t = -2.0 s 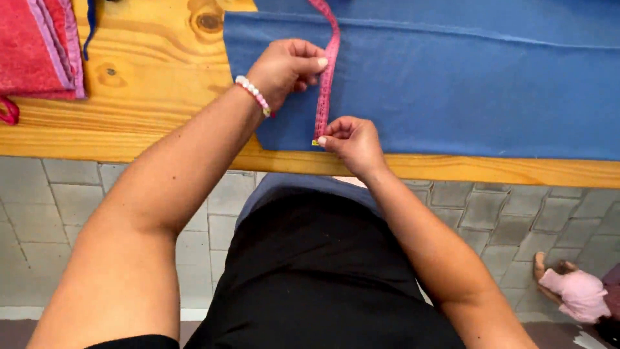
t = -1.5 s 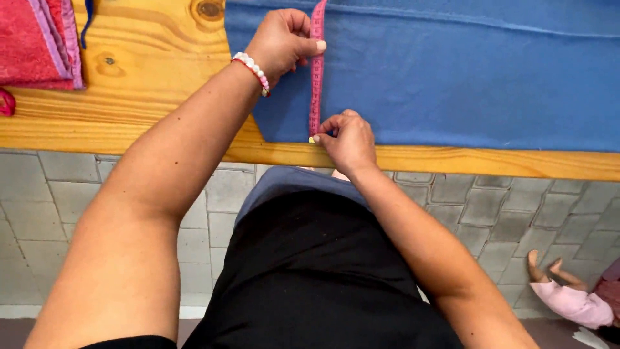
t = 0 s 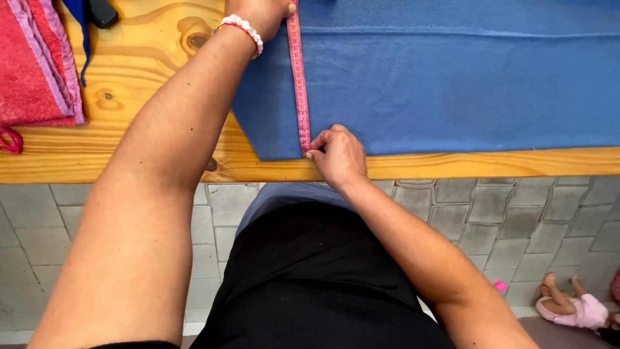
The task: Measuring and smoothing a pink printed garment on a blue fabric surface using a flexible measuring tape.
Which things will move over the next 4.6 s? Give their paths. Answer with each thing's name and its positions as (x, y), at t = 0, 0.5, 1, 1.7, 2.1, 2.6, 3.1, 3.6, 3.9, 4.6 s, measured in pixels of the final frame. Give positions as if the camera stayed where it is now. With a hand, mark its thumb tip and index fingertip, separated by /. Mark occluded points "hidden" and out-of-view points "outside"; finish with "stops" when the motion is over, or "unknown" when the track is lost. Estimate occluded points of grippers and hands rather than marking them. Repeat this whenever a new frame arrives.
pink measuring tape: (298, 73) (299, 70) outside stops
large blue fabric: (441, 63) (441, 63) (441, 63) (441, 63) (441, 63) (437, 40) (445, 41) (432, 43) (426, 44) (441, 52)
right hand: (312, 154)/(314, 151) (309, 151)/(313, 150) (308, 142)/(308, 129) (507, 92)/(560, 42) outside (572, 43)/(574, 41) (590, 35)/(581, 40) (557, 46)/(574, 13) (564, 46)/(562, 38) (508, 56)/(502, 55)

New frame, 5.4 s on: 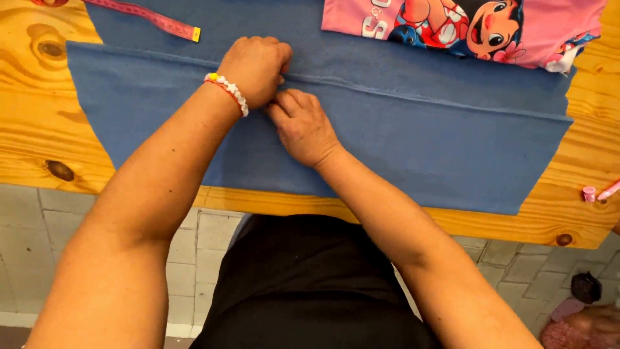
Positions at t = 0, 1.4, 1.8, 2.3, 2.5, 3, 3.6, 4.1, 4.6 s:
large blue fabric: (320, 89) (328, 87) (315, 80) (308, 82) (309, 83) (313, 82) (316, 98) stops
left hand: (275, 77)/(279, 73) (169, 71)/(167, 48) (106, 99)/(97, 93) (111, 153)/(117, 141) (122, 155)/(130, 159) (118, 151)/(107, 168) (205, 103)/(170, 53) (286, 155)/(277, 92) (380, 196)/(395, 148)
right hand: (279, 115)/(268, 107) (200, 121)/(178, 79) (199, 120)/(172, 78) (169, 116)/(137, 65) (166, 111)/(134, 62) (158, 123)/(130, 60) (213, 119)/(207, 55) (306, 154)/(334, 89) (440, 164)/(489, 124)

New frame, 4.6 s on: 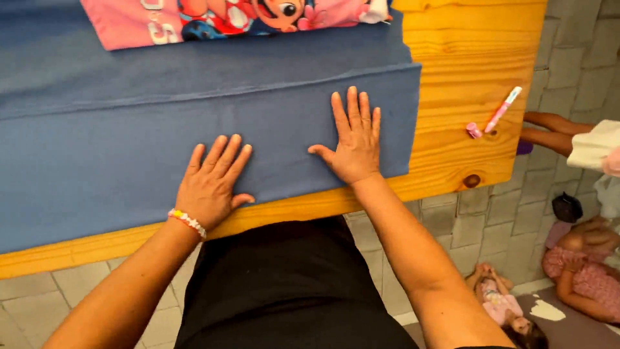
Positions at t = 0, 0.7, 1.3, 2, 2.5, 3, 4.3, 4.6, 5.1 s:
pink cartoon-print shirt: (237, 19) (237, 19) outside outside (262, 45) (303, 28) (302, 121) stops
left hand: (255, 198)/(250, 146) (280, 205)/(278, 152) (123, 14)/(88, 18) (60, 13)/outside (111, 78)/(108, 66) (63, 48)/(71, 13) (176, 141)/(164, 145) (170, 120)/(158, 127) (160, 115)/(150, 114)
right hand: (307, 147)/(338, 93) (377, 138)/(407, 95) (342, 42)/(336, 48) outside (357, 0)/outside unknown

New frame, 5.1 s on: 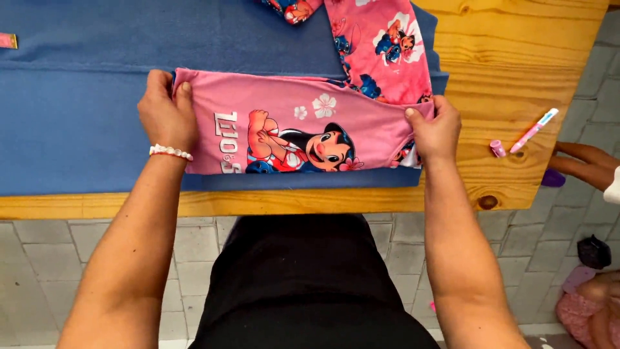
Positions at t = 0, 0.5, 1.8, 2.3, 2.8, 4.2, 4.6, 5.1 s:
pink cartoon-print shirt: (318, 116) (319, 113) (327, 110) (345, 115) (353, 114) (407, 110) (372, 116) (314, 115)
large blue fabric: (121, 82) (121, 82) (121, 82) (121, 82) (146, 56) (183, 35) (129, 63) (129, 63)
left hand: (183, 85)/(174, 83) (185, 81)/(176, 89) (366, 169)/(386, 138) (393, 199)/(427, 153) (418, 160)/(420, 156) (445, 147)/(472, 150) (352, 110)/(368, 79) (202, 120)/(166, 112)
right hand: (411, 110)/(420, 106) (411, 109)/(421, 109) (414, 122)/(419, 113) (427, 167)/(425, 160) (409, 176)/(421, 178) (443, 188)/(444, 187) (438, 176)/(458, 167) (408, 124)/(435, 103)

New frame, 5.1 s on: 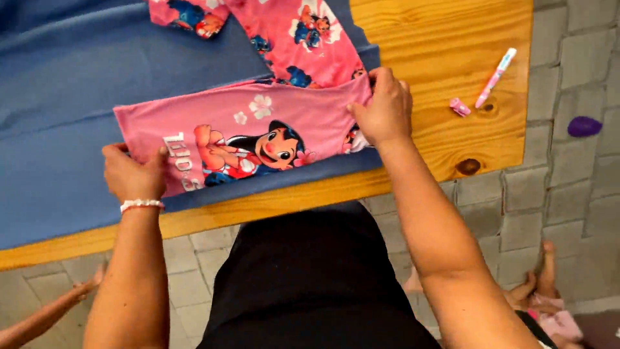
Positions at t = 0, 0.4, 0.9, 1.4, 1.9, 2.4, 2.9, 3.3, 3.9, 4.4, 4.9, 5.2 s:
pink cartoon-print shirt: (257, 121) (250, 117) (232, 119) (236, 126) (234, 125) (245, 120) (279, 117) (301, 102) (333, 106) (346, 103) stops
large blue fabric: (87, 121) (87, 121) (87, 121) (87, 121) (87, 121) (87, 121) (87, 121) (87, 121) (93, 78) (104, 66) stops
left hand: (162, 149)/(126, 149) (148, 149)/(137, 157) (123, 154)/(114, 164) (136, 157)/(124, 171) (135, 169)/(118, 171) (151, 165)/(123, 147) (328, 196)/(352, 139) (357, 108)/(363, 104) (369, 124)/(385, 124) (374, 121)/(374, 126) (378, 124)/(377, 126) (379, 127)/(374, 130)
right hand: (350, 108)/(370, 80) (349, 101)/(360, 95) (337, 102)/(340, 94) (340, 112)/(348, 106) (340, 130)/(357, 117) (365, 144)/(374, 134) (347, 164)/(363, 145) (349, 159)/(357, 150) (357, 160)/(378, 163) (383, 168)/(371, 175) (380, 165)/(374, 170) (379, 165)/(377, 170)

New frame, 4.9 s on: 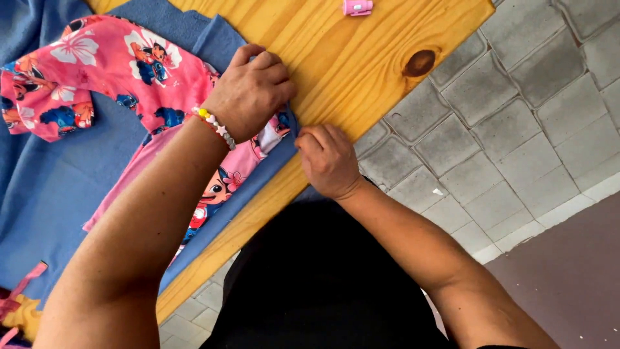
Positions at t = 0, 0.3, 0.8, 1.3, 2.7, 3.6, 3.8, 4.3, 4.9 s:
pink cartoon-print shirt: (163, 134) (163, 134) (163, 134) (163, 134) (154, 176) (162, 169) (162, 169) (181, 158) (176, 164)
large blue fabric: (63, 194) (65, 194) (61, 194) (66, 208) (101, 241) stops
left hand: (283, 92)/(280, 96) (286, 94)/(283, 100) (289, 99)/(281, 96) (279, 184)/(270, 120) (247, 164)/(217, 120) (166, 199)/(118, 192) (137, 246)/(111, 252) (157, 237)/(149, 250) (145, 240)/(139, 251)
right hand: (306, 136)/(300, 147) (306, 136)/(305, 143) (310, 131)/(300, 124) (304, 132)/(291, 124) (199, 72)/(184, 47) (182, 159)/(161, 124) (246, 110)/(238, 78) (274, 122)/(288, 84) (268, 128)/(274, 85)

